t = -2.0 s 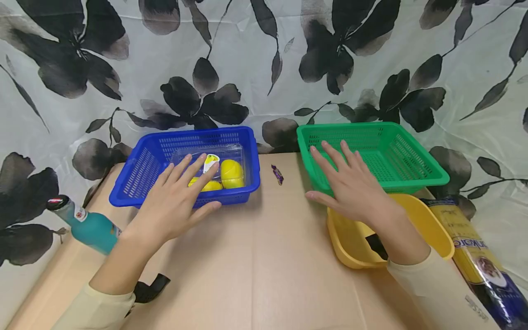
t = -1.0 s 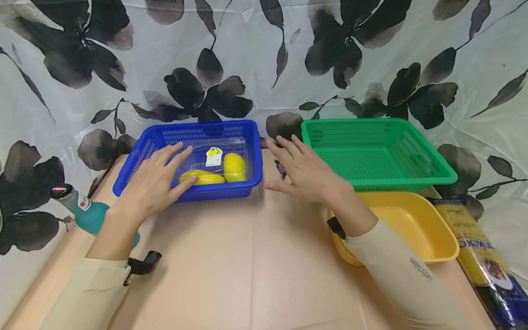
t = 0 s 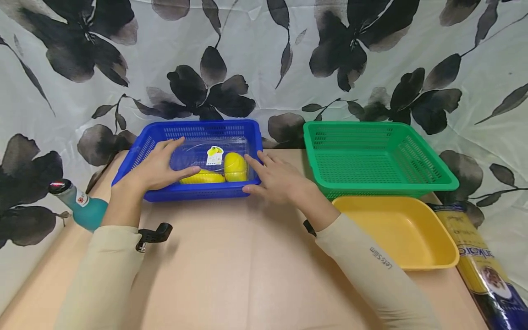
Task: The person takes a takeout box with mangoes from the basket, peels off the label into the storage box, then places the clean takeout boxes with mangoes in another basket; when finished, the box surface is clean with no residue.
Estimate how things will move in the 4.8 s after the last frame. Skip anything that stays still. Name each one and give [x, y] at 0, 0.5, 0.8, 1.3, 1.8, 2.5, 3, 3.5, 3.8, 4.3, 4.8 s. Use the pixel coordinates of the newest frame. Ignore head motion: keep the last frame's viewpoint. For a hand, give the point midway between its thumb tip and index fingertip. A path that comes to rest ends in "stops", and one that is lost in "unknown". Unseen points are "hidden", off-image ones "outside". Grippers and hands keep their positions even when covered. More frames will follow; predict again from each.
clear plastic takeout box with two mangoes: [210, 161] [213, 161] [213, 160] [212, 159] [205, 156] [204, 143] [230, 150] [255, 171] [266, 187] [284, 218] [282, 235]
small white and yellow label sticker: [214, 156] [216, 156] [216, 156] [217, 154] [215, 152] [215, 137] [242, 141] [264, 162] [273, 181] [289, 208] [284, 223]
left hand: [189, 152] [186, 159] [186, 158] [184, 151] [180, 148] [174, 140] [192, 147] [212, 170] [218, 191] [231, 226] [230, 242]
right hand: [242, 171] [246, 170] [247, 169] [251, 172] [256, 173] [277, 167] [293, 171] [314, 187] [326, 203] [338, 223] [333, 237]

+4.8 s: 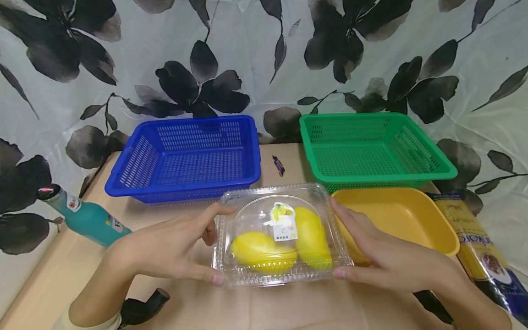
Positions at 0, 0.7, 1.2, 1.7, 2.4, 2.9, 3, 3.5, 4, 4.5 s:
left hand: [229, 244] [238, 248] [240, 245] [244, 244] [246, 243] unknown
right hand: [334, 234] [329, 241] [329, 239] [294, 233] [269, 233] [268, 232] [269, 232] [283, 232] [287, 236] [288, 241]

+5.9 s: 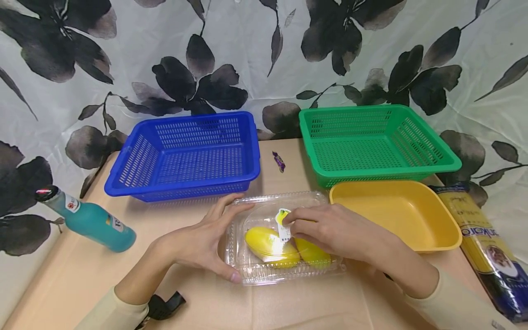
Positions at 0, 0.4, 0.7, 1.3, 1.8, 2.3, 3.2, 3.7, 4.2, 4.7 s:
small white and yellow label sticker: [285, 225] [284, 219] [286, 212] [295, 201] [319, 184] [357, 184] [384, 208] [383, 217] [383, 221] [383, 223]
right hand: [293, 240] [292, 226] [294, 215] [305, 201] [332, 184] [369, 184] [390, 207] [392, 224] [389, 224] [382, 217]

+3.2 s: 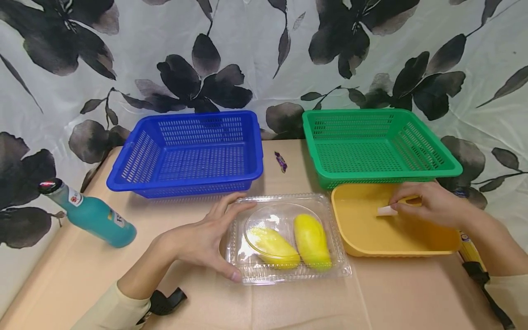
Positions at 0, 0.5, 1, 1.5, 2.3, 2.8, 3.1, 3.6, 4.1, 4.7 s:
clear plastic takeout box with two mangoes: [286, 239] [287, 239] [286, 240] [287, 240] [286, 239] [286, 239] [286, 239] [286, 240] [286, 232] [307, 186]
small white and yellow label sticker: [387, 211] [386, 220] [387, 224] [387, 226] [391, 222] stops
right hand: [392, 210] [394, 227] [391, 227] [385, 220] [346, 210] [333, 228] [332, 235] [333, 232] [341, 222] [368, 179]

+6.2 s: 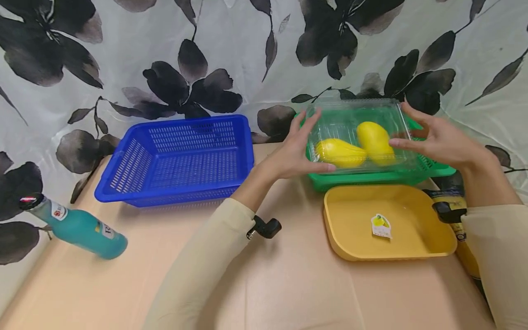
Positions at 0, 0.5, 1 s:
clear plastic takeout box with two mangoes: [361, 138] [357, 147] [354, 149]
left hand: [327, 136] [327, 143] [327, 149]
right hand: [396, 122] [388, 138] [383, 144]

